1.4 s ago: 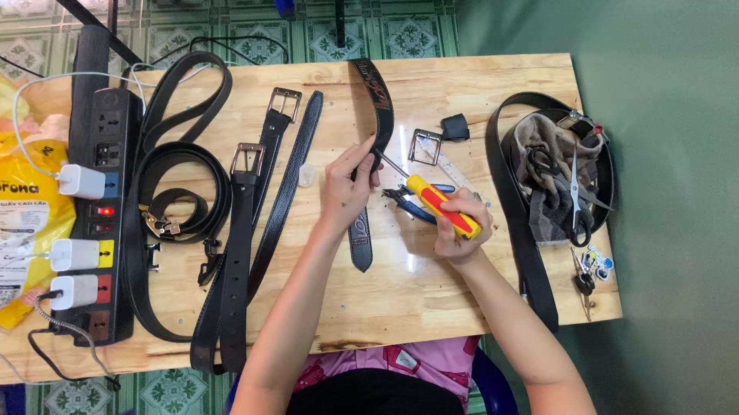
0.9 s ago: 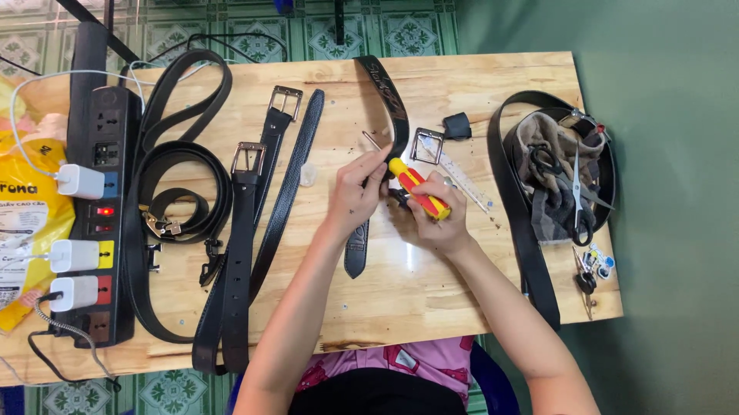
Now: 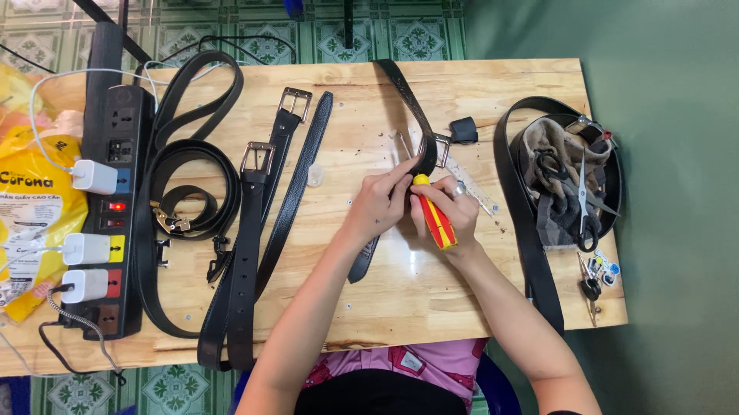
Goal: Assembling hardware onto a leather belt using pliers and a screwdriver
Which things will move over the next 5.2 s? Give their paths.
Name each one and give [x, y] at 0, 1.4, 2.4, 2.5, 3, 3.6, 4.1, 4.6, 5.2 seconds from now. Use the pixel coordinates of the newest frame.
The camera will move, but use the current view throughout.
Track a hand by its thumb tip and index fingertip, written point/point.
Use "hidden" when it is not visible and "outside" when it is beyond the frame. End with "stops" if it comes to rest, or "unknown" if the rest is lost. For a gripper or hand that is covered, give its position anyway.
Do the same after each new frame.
black leather belt strap with lettering: [427, 158] [419, 156] [372, 155] [370, 156] [380, 159] [393, 159] [397, 160] [392, 160] [419, 162]
yellow and red screwdriver: [427, 198] [436, 237] [433, 232] [431, 231] [432, 227] [431, 225] [441, 221] [438, 209] [429, 190]
left hand: [406, 178]/[419, 160] [399, 162]/[412, 139] [371, 153]/[374, 133] [369, 152]/[372, 134] [378, 153]/[382, 133] [388, 162]/[399, 138] [392, 164]/[406, 139] [387, 164]/[401, 139] [402, 182]/[418, 161]
right hand: [414, 195]/[412, 191] [422, 232]/[421, 231] [416, 224]/[417, 224] [414, 224]/[416, 224] [412, 222]/[415, 220] [415, 219]/[417, 217] [426, 217]/[423, 213] [427, 202]/[418, 206] [410, 185]/[405, 184]

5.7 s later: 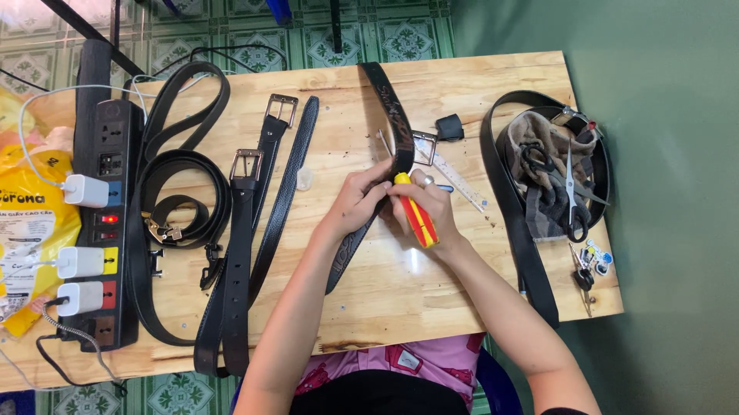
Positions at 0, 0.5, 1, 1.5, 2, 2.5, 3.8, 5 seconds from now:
black leather belt strap with lettering: [403, 161] [397, 165] [402, 167] [398, 164] [396, 162] [394, 163] [374, 166] [370, 166]
yellow and red screwdriver: [408, 195] [405, 205] [407, 223] [411, 240] [412, 242] [411, 244] [411, 260] [414, 241]
left hand: [388, 181]/[401, 154] [387, 177]/[400, 179] [394, 175]/[402, 180] [392, 168]/[407, 173] [390, 165]/[404, 178] [386, 163]/[402, 175] [365, 151]/[386, 167] [365, 157]/[371, 162]
right hand: [394, 194]/[390, 195] [390, 208]/[390, 207] [393, 221]/[392, 225] [396, 234]/[397, 238] [399, 235]/[398, 240] [400, 236]/[399, 241] [393, 259]/[401, 259] [396, 234]/[400, 240]

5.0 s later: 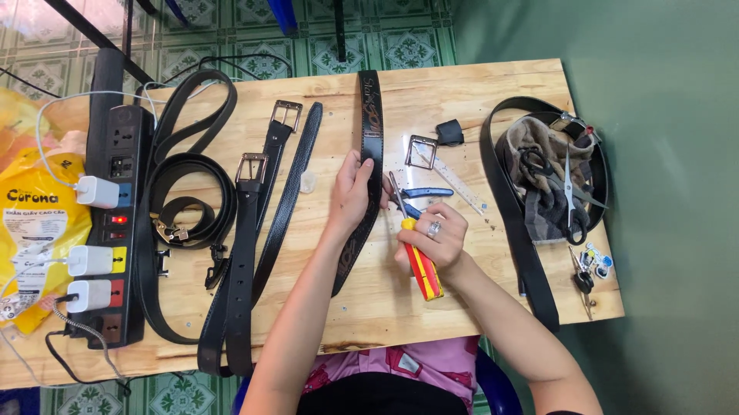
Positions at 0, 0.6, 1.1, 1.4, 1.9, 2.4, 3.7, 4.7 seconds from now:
black leather belt strap with lettering: [373, 169] [379, 168] [381, 168] [381, 168] [379, 167] [386, 171] [402, 168] [402, 173]
yellow and red screwdriver: [415, 241] [412, 235] [415, 231] [421, 229] [428, 217] [418, 208] [412, 191] [407, 214]
left hand: [368, 160]/[373, 165] [378, 171]/[388, 159] [380, 172]/[393, 162] [377, 175]/[390, 163] [374, 170]/[388, 154] [381, 175]/[395, 156] [387, 190]/[399, 162] [394, 179]/[405, 183]
right hand: [397, 234]/[400, 240] [396, 228]/[398, 232] [395, 227]/[396, 229] [400, 226]/[400, 226] [407, 216]/[406, 217] [403, 210]/[403, 213] [395, 194]/[395, 194] [390, 214]/[390, 212]

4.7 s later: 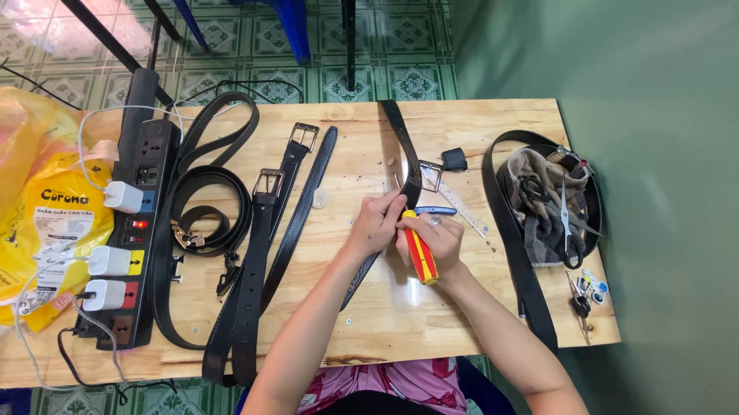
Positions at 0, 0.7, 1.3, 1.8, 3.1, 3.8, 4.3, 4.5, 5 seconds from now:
black leather belt strap with lettering: [411, 193] [408, 191] [377, 196] [372, 202] [379, 196] [356, 192] [374, 192] [376, 192] [387, 194]
yellow and red screwdriver: [413, 232] [425, 280] [481, 245] [480, 233] stops
left hand: [403, 197]/[413, 201] [401, 194]/[409, 217] [362, 176]/[379, 185] [349, 176]/[372, 183] [368, 178]/[384, 186] [361, 172]/[357, 165] [378, 176]/[381, 170] [381, 178]/[384, 173] [390, 191]/[391, 184]
right hand: [400, 228]/[400, 226] [413, 274]/[412, 271] [478, 249]/[473, 239] [480, 244]/[474, 239] [408, 220]/[401, 212] [417, 232]/[413, 203] [415, 221]/[428, 227] [429, 209]/[440, 225] [425, 211]/[419, 227]

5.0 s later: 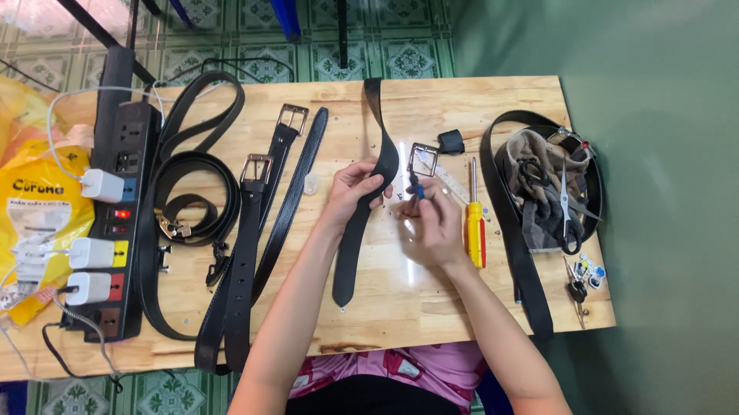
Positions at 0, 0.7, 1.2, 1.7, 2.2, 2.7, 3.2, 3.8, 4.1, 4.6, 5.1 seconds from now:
black leather belt strap with lettering: [380, 181] [389, 175] [393, 175] [390, 176] [388, 174] [388, 174] [390, 173] [387, 174] [367, 176] [368, 187] [368, 211]
blue-handled cutting pliers: [418, 191] [418, 193] [405, 191] [401, 198] [405, 198] [401, 201] [396, 201] [408, 192] [409, 191] [403, 206] [409, 217]
left hand: [383, 177]/[384, 170] [388, 185]/[389, 174] [388, 186]/[388, 176] [384, 187]/[385, 179] [383, 185]/[384, 176] [383, 186]/[385, 180] [384, 186]/[386, 178] [388, 175]/[389, 165] [368, 161]/[369, 147] [385, 178]/[380, 159] [390, 220]/[361, 200]
right hand: [420, 199]/[413, 216] [407, 199]/[425, 201] [399, 197]/[417, 195] [398, 199]/[410, 179] [405, 198]/[418, 180] [403, 200]/[416, 177] [399, 200]/[413, 177] [402, 196]/[418, 174] [403, 196]/[418, 173] [394, 211]/[404, 189] [401, 210]/[407, 196]

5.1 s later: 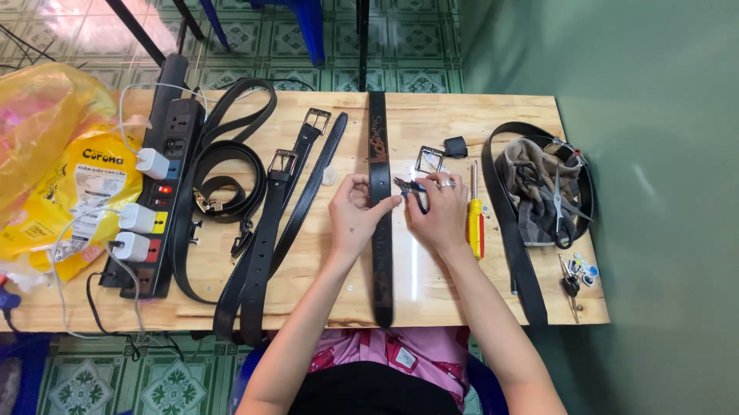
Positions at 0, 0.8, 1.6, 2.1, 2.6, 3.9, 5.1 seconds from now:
black leather belt strap with lettering: [380, 191] [376, 211] [393, 201] [383, 205] [386, 205] [389, 204] [394, 207]
left hand: [399, 200]/[375, 182] [379, 230]/[372, 214] [399, 223]/[398, 199] [385, 212]/[385, 195] [383, 212]/[390, 201] [380, 212]/[391, 205] [387, 217]/[395, 206]
right hand: [409, 196]/[415, 183] [384, 211]/[392, 182] [401, 197]/[412, 167] [392, 204]/[393, 195] [394, 204]/[393, 201] [399, 205]/[400, 205] [406, 209]/[407, 210]

